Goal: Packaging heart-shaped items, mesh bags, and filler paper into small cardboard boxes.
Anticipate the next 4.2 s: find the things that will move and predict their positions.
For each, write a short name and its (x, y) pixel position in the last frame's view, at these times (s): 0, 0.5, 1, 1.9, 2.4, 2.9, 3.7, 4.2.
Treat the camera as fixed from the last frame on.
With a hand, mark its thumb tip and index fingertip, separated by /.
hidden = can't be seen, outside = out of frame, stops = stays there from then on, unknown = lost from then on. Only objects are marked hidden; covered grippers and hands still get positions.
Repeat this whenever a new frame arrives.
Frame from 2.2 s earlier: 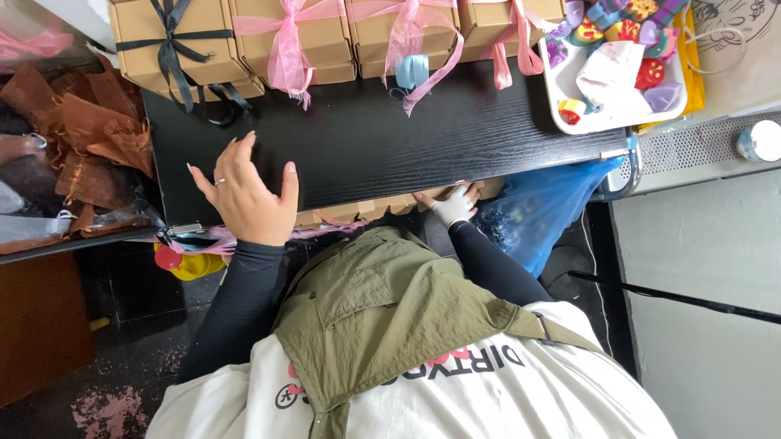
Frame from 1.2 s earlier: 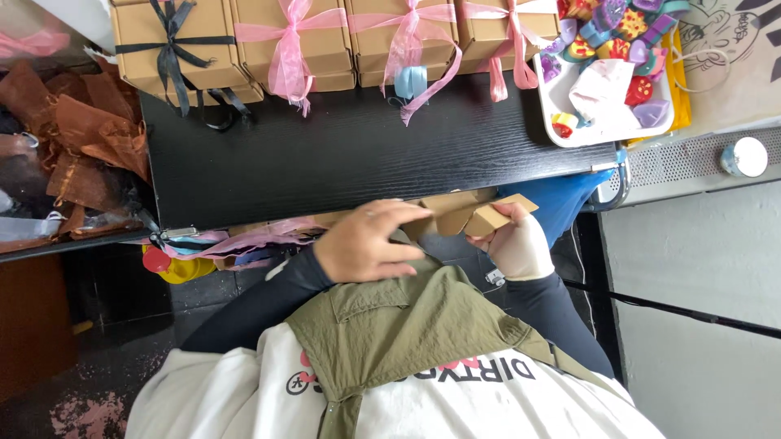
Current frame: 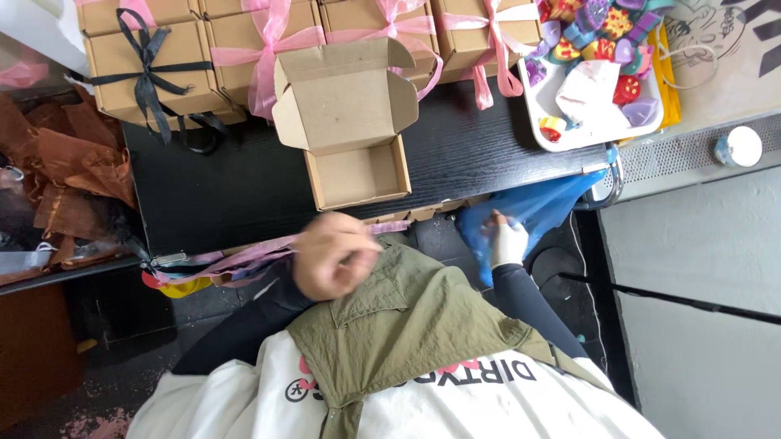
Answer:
clump of blue and white shredded paper: hidden hidden hidden (456, 231) (515, 220) (450, 229) (379, 209) (346, 180)
left hand: (368, 246)/(368, 246) (459, 254)/(451, 233) (448, 237)/(446, 220) (444, 238)/(439, 232) (446, 252)/(453, 235) (439, 198)/(467, 211) (372, 193)/(398, 182) (339, 194)/(315, 170)
right hand: (496, 212)/(491, 215) (478, 200)/(464, 202) (440, 235)/(437, 220) (472, 233)/(458, 211) (492, 217)/(497, 207) (468, 219)/(462, 228) (381, 206)/(391, 128) (395, 206)/(399, 192)

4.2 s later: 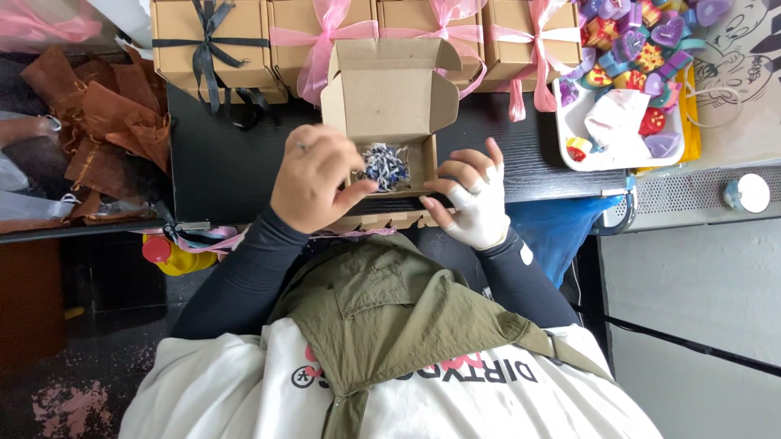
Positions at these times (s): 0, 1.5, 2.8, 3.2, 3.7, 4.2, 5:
white wiping cloth: (616, 121) (616, 121) (616, 121) (616, 121) (627, 106) (625, 103) (641, 97)
left hand: (377, 178)/(355, 152) (377, 201)/(357, 178) (375, 194)/(349, 170) (376, 204)/(359, 183) (375, 204)/(368, 176) stops
right hand: (423, 199)/(430, 186) (400, 230)/(412, 178) (400, 215)/(420, 176) (403, 207)/(423, 183) (616, 116)/(653, 96) (608, 116)/(631, 100) (630, 126)/(622, 105)

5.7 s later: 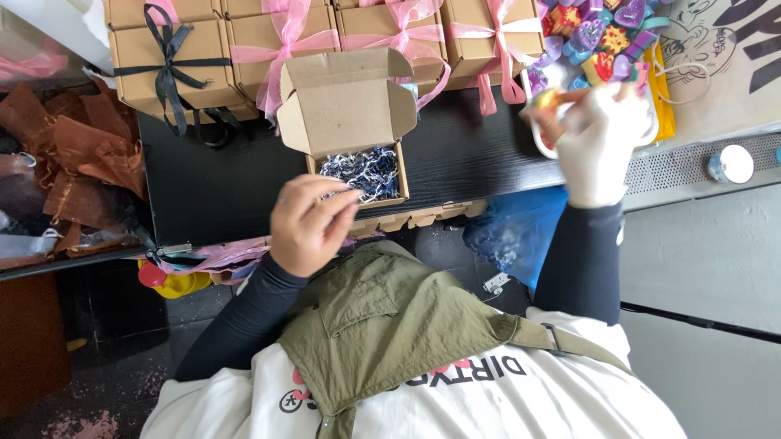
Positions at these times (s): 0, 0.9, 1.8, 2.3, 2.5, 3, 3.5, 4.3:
white wiping cloth: (592, 110) (443, 194) (419, 221) (411, 202) (403, 222) (418, 239) (578, 158) (612, 130)
small yellow and red heart: (545, 102) (408, 220) (390, 224) (386, 223) (383, 220) (398, 244) (294, 193) (285, 191)
blue heart: (567, 135) (567, 135) (567, 135) (567, 135) (567, 135) (567, 135) (567, 135) (592, 109)
left hand: (351, 202)/(350, 189) (406, 233)/(414, 189) (408, 241)/(396, 192) (399, 245)/(389, 197) (394, 231)/(392, 193) (389, 257)/(409, 223) (313, 208)/(296, 173) (298, 194)/(263, 151)
right hand: (533, 126)/(568, 107) (448, 190)/(444, 169) (404, 233)/(402, 197) (414, 204)/(405, 173) (429, 213)/(385, 180) (426, 249)/(386, 242) (532, 154)/(546, 172) (583, 122)/(601, 108)

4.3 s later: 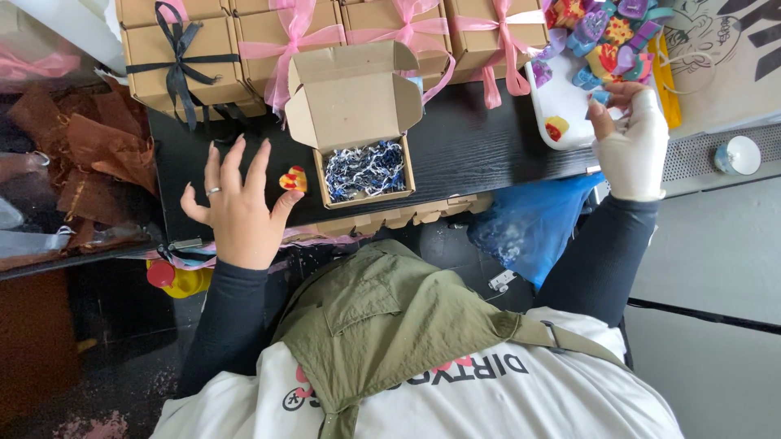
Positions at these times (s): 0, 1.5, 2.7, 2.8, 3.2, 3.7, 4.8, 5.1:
white wiping cloth: (621, 119) (406, 214) (408, 256) (410, 258) (426, 228) hidden hidden (436, 233)
blue heart: (600, 98) (374, 225) (402, 242) (399, 242) (378, 224) (256, 196) (259, 189) (259, 189)
thick red-topped yellow heart: (603, 60) (603, 60) (603, 60) (603, 60) (603, 60) (606, 63) (453, 212) (398, 249)
left hand: (304, 190)/(269, 147) (400, 255)/(367, 202) (393, 287)/(409, 220) (398, 258)/(412, 222) (391, 239)/(380, 210) (271, 203)/(250, 179) (342, 227)/(346, 194) (384, 254)/(398, 213)
right hand: (590, 112)/(610, 97) (390, 230)/(392, 210) (420, 251)/(390, 242) (413, 246)/(389, 241) (417, 236)/(427, 240) (599, 74)/(639, 42) (475, 216)/(472, 187) (417, 260)/(401, 227)

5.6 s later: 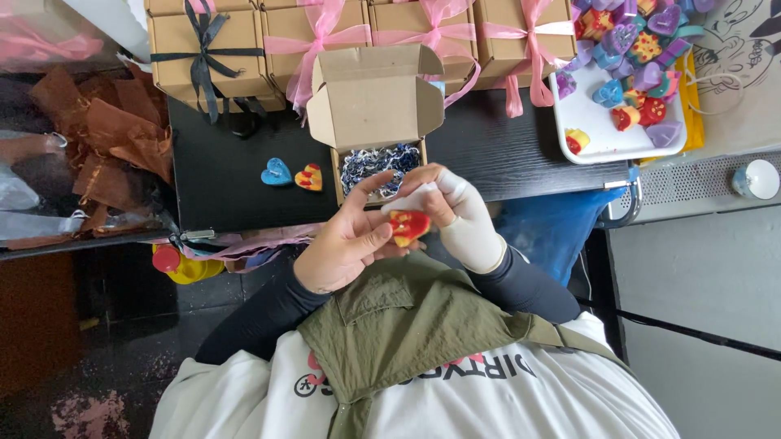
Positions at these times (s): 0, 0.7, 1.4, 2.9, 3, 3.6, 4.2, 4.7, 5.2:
white wiping cloth: (415, 199) (428, 225) (434, 224) (454, 228) (444, 227) (450, 204) (445, 223) (550, 113) (605, 105)
thick red-topped yellow heart: (408, 226) (388, 228) (392, 235) (368, 201) (377, 202) (388, 213) (396, 220) (386, 230) (331, 213)
left hand: (390, 228)/(396, 179) (399, 247)/(388, 194) (401, 251)/(375, 200) (355, 220)/(393, 203) (353, 211)/(397, 213) (375, 228)/(407, 204) (390, 235)/(417, 213) (386, 250)/(395, 222) (344, 225)/(364, 227)
right hand: (423, 200)/(407, 185) (413, 231)/(413, 212) (428, 231)/(430, 216) (449, 242)/(449, 221) (424, 240)/(443, 206) (411, 213)/(429, 203) (411, 226)/(425, 222) (555, 118)/(577, 108) (588, 114)/(630, 83)

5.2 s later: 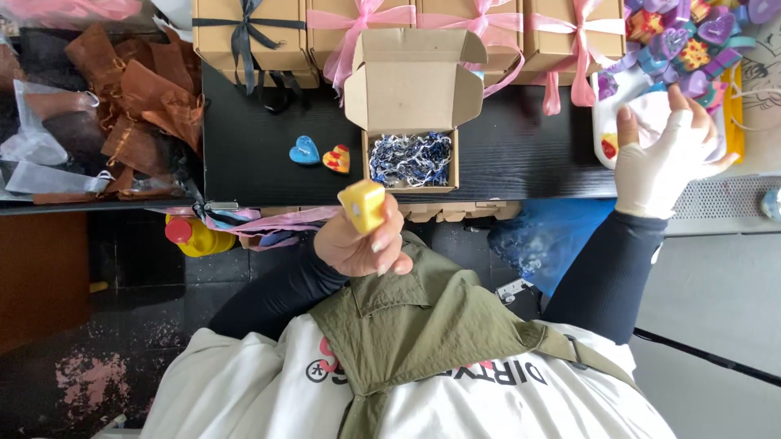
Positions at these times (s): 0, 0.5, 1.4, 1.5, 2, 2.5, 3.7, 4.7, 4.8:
thick red-topped yellow heart: (362, 206) (385, 181) (251, 171) stops
black mesh bag: hidden hidden outside outside outside (56, 63) (20, 94) (50, 70) (151, 98)
left hand: (367, 218)/(388, 223) (366, 188)/(403, 183) (260, 165)/(274, 147) (243, 148)/(260, 131) (47, 123)/outside (121, 98)/(84, 87) (10, 100)/outside (42, 73)/(56, 102) (142, 100)/(156, 115)
right hand: (622, 126)/(670, 98) (466, 170)/(477, 146) (473, 147)/(477, 157) (474, 147)/(476, 156) (474, 148)/(476, 156) (469, 147)/(472, 153) (455, 199)/(464, 179) (486, 188)/(481, 186) (483, 182)/(478, 190)

